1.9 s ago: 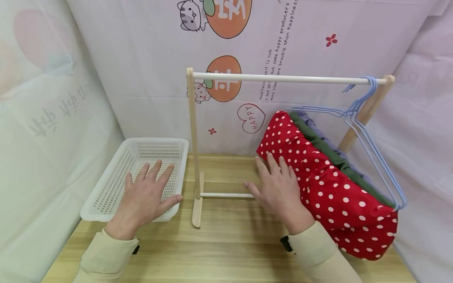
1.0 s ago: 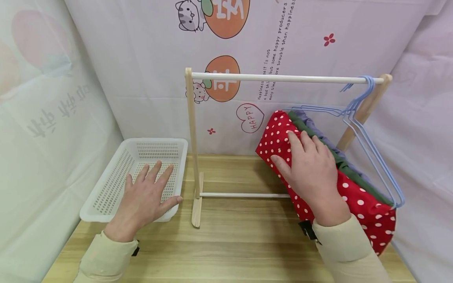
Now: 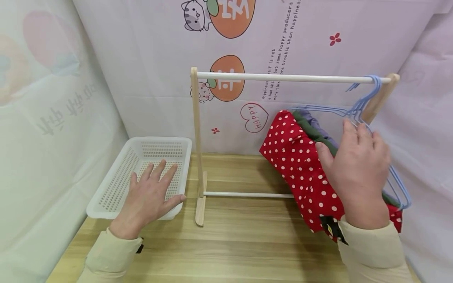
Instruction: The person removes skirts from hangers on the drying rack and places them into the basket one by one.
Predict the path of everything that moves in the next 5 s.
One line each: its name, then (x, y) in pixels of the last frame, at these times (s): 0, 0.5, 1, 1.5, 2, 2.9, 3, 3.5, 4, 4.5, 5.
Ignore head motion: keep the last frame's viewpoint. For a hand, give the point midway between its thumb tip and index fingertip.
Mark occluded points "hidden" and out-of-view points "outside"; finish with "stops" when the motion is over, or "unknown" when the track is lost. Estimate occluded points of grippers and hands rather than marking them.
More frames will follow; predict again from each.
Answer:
blue wire hanger: (350, 119) (350, 119) (350, 119) (350, 119) (357, 133) (354, 133) (351, 133) (347, 132) (343, 131) stops
left hand: (185, 181) (185, 181) (185, 182) (184, 182) (183, 183) (184, 183) (185, 182) (190, 172) (191, 158) (196, 149) (201, 138)
right hand: (338, 133) (348, 135) (351, 138) (354, 152) (359, 157) (361, 153) (360, 153) (359, 150) (350, 152) (346, 152) (344, 152)

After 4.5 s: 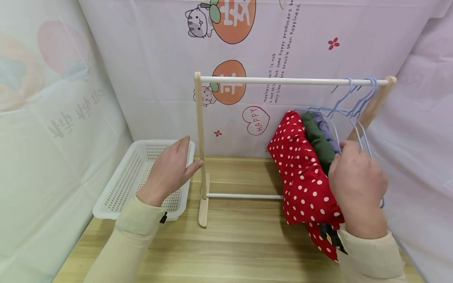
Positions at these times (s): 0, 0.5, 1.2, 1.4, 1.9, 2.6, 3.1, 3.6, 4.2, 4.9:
red polka-dot skirt: (305, 181) (304, 180) (301, 180) (300, 180) (296, 181) (297, 181) (294, 182) (289, 182) (282, 182) (278, 183)
blue wire hanger: (335, 130) (334, 130) (331, 130) (329, 130) (323, 129) (321, 129) (317, 130) (310, 130) (302, 130) (296, 130)
left hand: (200, 150) (205, 139) (209, 138) stops
right hand: (345, 152) (343, 152) (338, 150) (335, 149) (332, 149) (331, 148) (327, 147) (320, 148) (311, 148) (304, 149)

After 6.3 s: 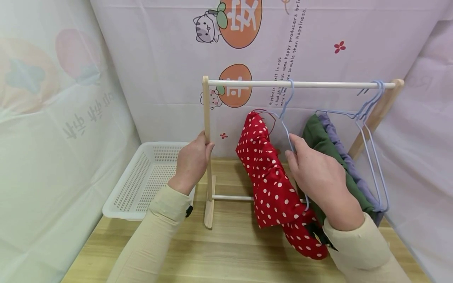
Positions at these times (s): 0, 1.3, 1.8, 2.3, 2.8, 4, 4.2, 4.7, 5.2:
red polka-dot skirt: (274, 184) (269, 181) (268, 183) (264, 183) (263, 185) (255, 186) (255, 186) (252, 186) (250, 187)
blue wire hanger: (287, 132) (282, 130) (281, 130) (277, 129) (274, 127) (264, 123) (263, 123) (258, 122) (254, 122)
right hand: (294, 146) (287, 137) (283, 133) (278, 130) (274, 126) (263, 125) (262, 124) (256, 124) (252, 124)

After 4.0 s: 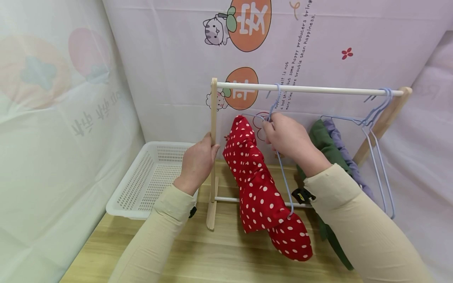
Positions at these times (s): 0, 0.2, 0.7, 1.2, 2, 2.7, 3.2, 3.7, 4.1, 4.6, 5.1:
blue wire hanger: (271, 126) (270, 126) (265, 125) (261, 125) stops
left hand: (221, 141) (221, 141) (220, 141) (220, 140) (221, 142) (221, 141) (217, 137) (227, 147) (237, 162) (240, 172) (237, 176)
right hand: (270, 128) (268, 127) (263, 127) (259, 127) stops

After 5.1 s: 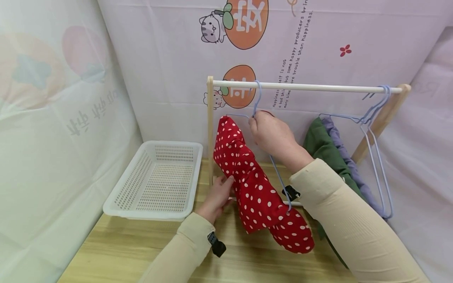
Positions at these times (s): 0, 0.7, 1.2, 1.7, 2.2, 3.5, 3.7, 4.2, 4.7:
red polka-dot skirt: (256, 187) (254, 187) (252, 188) (251, 188) (252, 190) (257, 193) (259, 193) (262, 196) (268, 198)
blue wire hanger: (256, 123) (256, 123) (255, 123) (255, 123) (256, 122) (259, 123) (260, 123) (262, 124) (265, 124)
left hand: (235, 175) (237, 180) (232, 176) (230, 173) (231, 174) (236, 172) (238, 172) (241, 174) (248, 175)
right hand: (256, 124) (256, 125) (256, 125) (255, 125) (257, 124) (261, 124) (262, 124) (265, 125) (267, 124)

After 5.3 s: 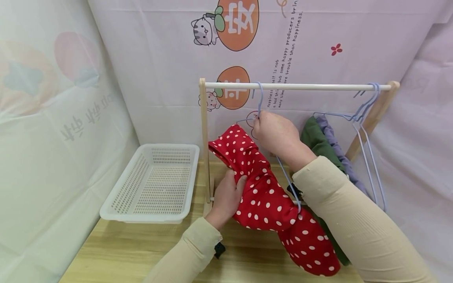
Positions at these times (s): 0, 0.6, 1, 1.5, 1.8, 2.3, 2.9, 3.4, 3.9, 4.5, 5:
red polka-dot skirt: (264, 197) (265, 197) (264, 196) (263, 195) (261, 194) (258, 191) (254, 184) (248, 176) (240, 169) (230, 166) (225, 166)
left hand: (249, 174) (251, 176) (250, 174) (245, 172) (244, 171) (241, 168) (234, 161) (226, 156) (214, 151) (196, 147) (184, 143)

